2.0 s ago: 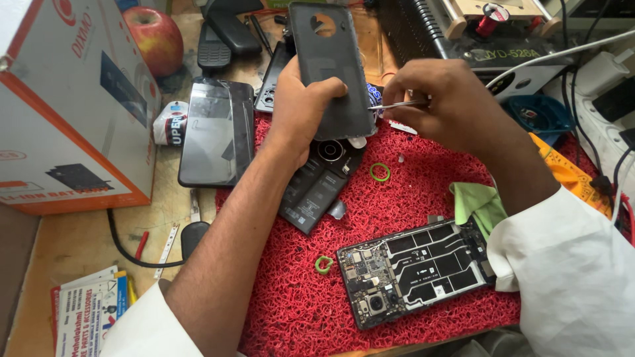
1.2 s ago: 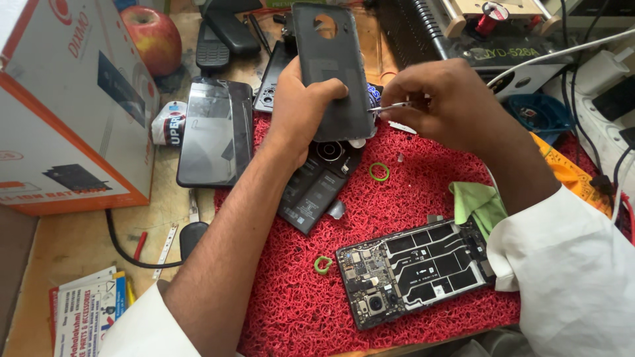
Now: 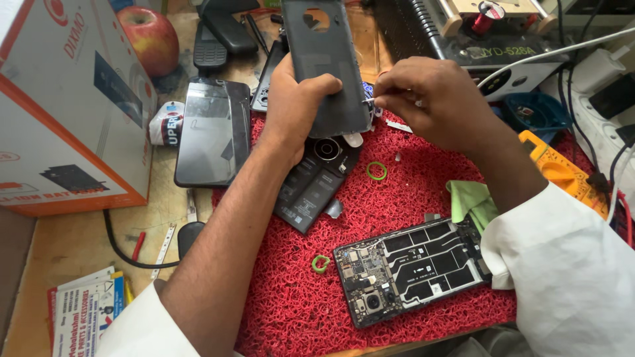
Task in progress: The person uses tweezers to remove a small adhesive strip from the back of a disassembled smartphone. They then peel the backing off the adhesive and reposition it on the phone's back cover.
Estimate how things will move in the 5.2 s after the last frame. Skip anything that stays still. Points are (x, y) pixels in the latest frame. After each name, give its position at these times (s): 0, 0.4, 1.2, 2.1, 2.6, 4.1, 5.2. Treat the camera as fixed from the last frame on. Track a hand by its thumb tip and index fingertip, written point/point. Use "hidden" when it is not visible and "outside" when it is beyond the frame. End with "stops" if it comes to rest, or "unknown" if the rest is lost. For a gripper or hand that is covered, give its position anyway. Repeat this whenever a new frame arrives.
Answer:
gray phone back cover with round camera hole: (325, 65) (320, 61) (340, 52) (349, 59) (348, 58) (345, 76) (347, 60)
metal tweezers: (382, 98) (386, 95) (375, 87) (390, 107) (382, 91) (389, 69) (379, 110)
left hand: (335, 81)/(328, 62) (328, 81)/(313, 47) (331, 70)/(315, 30) (334, 73)/(323, 34) (334, 72)/(324, 36) (347, 94)/(339, 91) (370, 88)/(373, 73)
right hand: (377, 105)/(379, 92) (376, 102)/(382, 90) (374, 91)/(371, 86) (371, 118)/(371, 105) (379, 96)/(379, 88) (404, 66)/(400, 69) (386, 72)/(379, 62)

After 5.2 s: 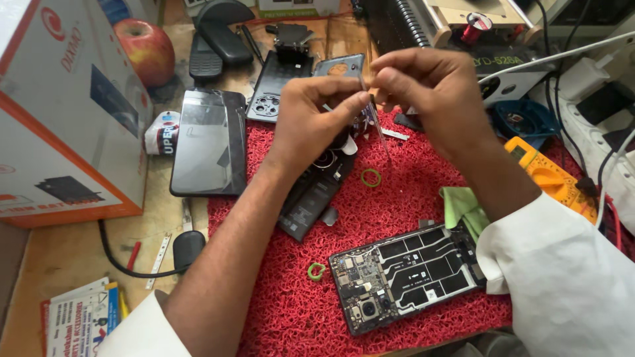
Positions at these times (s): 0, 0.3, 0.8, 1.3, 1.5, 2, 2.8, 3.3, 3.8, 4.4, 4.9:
metal tweezers: (376, 119) (347, 100) (349, 115) (352, 127) (354, 125) (354, 127) (380, 105) (380, 104) (380, 105) (382, 87) (384, 93)
small silver razor blade piece: (395, 134) (394, 133) (392, 96) (370, 73) (363, 75) (372, 75) (380, 72) (377, 72) (376, 70) (400, 46) (378, 79)
left hand: (367, 98)/(370, 84) (339, 66)/(342, 66) (351, 79)/(356, 74) (368, 88)/(378, 88) (366, 84)/(378, 87) (369, 83)/(381, 87) (382, 85)/(390, 98) (382, 86)/(388, 100) (381, 84)/(394, 100) (377, 80)/(380, 116) (385, 94)/(384, 99)
right hand: (382, 82)/(376, 73) (405, 144)/(409, 135) (402, 106)/(403, 100) (385, 75)/(390, 76) (377, 82)/(381, 80) (399, 68)/(387, 70) (406, 68)/(403, 83) (404, 70)/(398, 81) (403, 69)/(398, 81) (426, 49)/(426, 72) (407, 73)/(402, 85)

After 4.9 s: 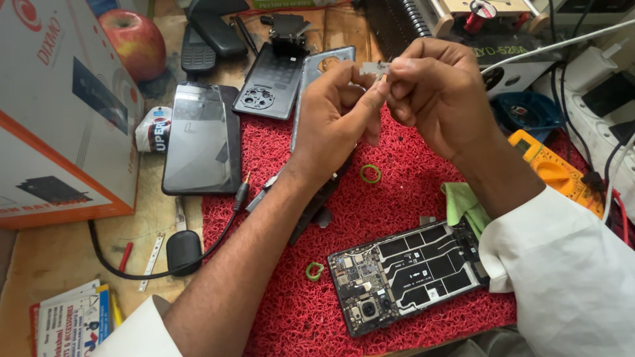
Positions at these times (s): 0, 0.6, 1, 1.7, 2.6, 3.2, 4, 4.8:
metal tweezers: (381, 84) (378, 85) (379, 86) (375, 78) (378, 90) (379, 91) (378, 93) (377, 103)
small silver razor blade piece: (375, 68) (373, 69) (375, 68) (389, 53) (375, 66) (376, 74) (377, 64) (377, 71)
left hand: (382, 85)/(381, 90) (379, 83)/(384, 90) (383, 81)/(389, 88) (384, 83)/(386, 102) (379, 80)/(390, 107) (377, 85)/(381, 117) (380, 78)/(385, 109) (374, 82)/(389, 106)
right hand: (406, 62)/(400, 75) (403, 62)/(398, 78) (405, 59)/(401, 76) (418, 51)/(413, 72) (402, 59)/(397, 70) (404, 63)/(402, 80) (403, 58)/(398, 68) (406, 61)/(404, 73)

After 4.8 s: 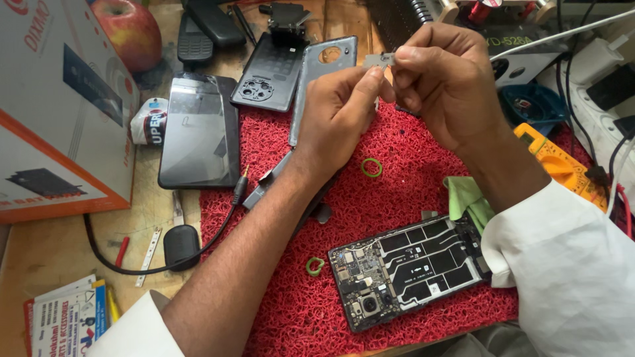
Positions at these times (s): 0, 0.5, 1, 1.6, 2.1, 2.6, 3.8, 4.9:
metal tweezers: (379, 94) (383, 80) (382, 86) (379, 95) (381, 85) (381, 90) (373, 139) (392, 139)
small silver razor blade piece: (380, 60) (380, 56) (381, 49) (382, 57) (405, 18) (381, 60) (379, 64) (394, 35)
left hand: (376, 73)/(391, 98) (385, 71)/(394, 81) (386, 69)/(382, 108) (377, 70)/(388, 92) (378, 69)/(387, 97) (386, 76)/(391, 82) (395, 78)/(379, 100) (420, 106)/(389, 123)
right hand: (410, 51)/(407, 63) (409, 48)/(405, 61) (415, 44)/(409, 58) (411, 49)/(408, 67) (437, 21)/(434, 41) (414, 48)/(411, 63) (408, 50)/(405, 66) (422, 28)/(421, 48)

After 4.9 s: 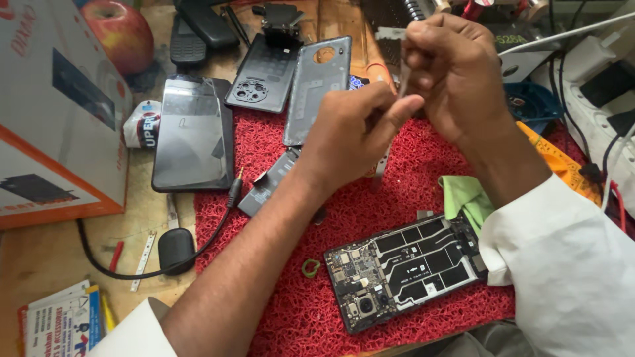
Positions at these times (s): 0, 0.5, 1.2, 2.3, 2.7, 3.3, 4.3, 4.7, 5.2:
metal tweezers: (389, 139) (390, 117) (391, 118) (376, 97) (368, 92) (368, 71) (371, 88) (368, 83) (370, 91)
small silver razor blade piece: (391, 34) hidden hidden (385, 131) stops
left hand: (417, 105)/(387, 122) (404, 88)/(389, 113) (409, 97)/(385, 114) (368, 57)/(376, 76) (362, 50)/(367, 73) (368, 81)/(371, 61) (361, 85)/(362, 78) (370, 87)/(366, 79) (370, 94)/(372, 76)
right hand: (418, 27)/(418, 46) (393, 105)/(401, 99) (407, 53)/(406, 61) (396, 95)/(384, 81) (382, 114)/(378, 88) (383, 109)/(382, 79) (379, 98)/(378, 86) (381, 103)/(383, 98) (394, 135)/(390, 116)

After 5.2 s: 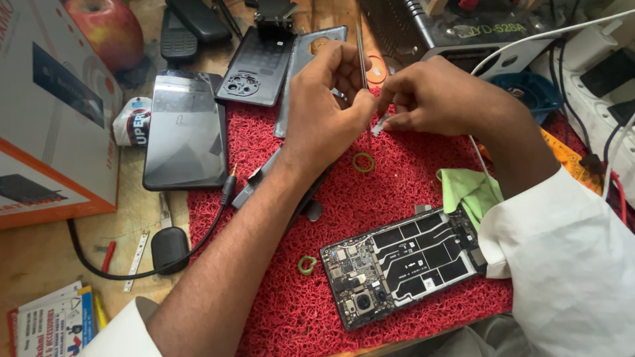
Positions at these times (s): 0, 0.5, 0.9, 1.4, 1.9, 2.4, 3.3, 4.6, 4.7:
metal tweezers: (364, 84) (363, 78) (352, 59) (361, 60) (360, 69) (371, 76) (379, 93) (371, 91) (373, 84)
small silver razor blade piece: (381, 125) (382, 126) (376, 57) (380, 56) (380, 64) (384, 65) (389, 32) (417, 127) (417, 127)
left hand: (364, 88)/(366, 69) (362, 81)/(365, 58) (352, 59)/(351, 37) (360, 68)/(356, 36) (357, 63)/(351, 32) (365, 70)/(360, 40) (389, 88)/(388, 64) (367, 82)/(374, 55) (368, 78)/(373, 52)
right hand: (389, 129)/(385, 110) (392, 126)/(389, 115) (393, 59)/(397, 46) (392, 56)/(400, 27) (392, 64)/(400, 41) (392, 59)/(400, 41) (409, 33)/(420, 9) (402, 85)/(401, 87) (396, 75)/(396, 82)

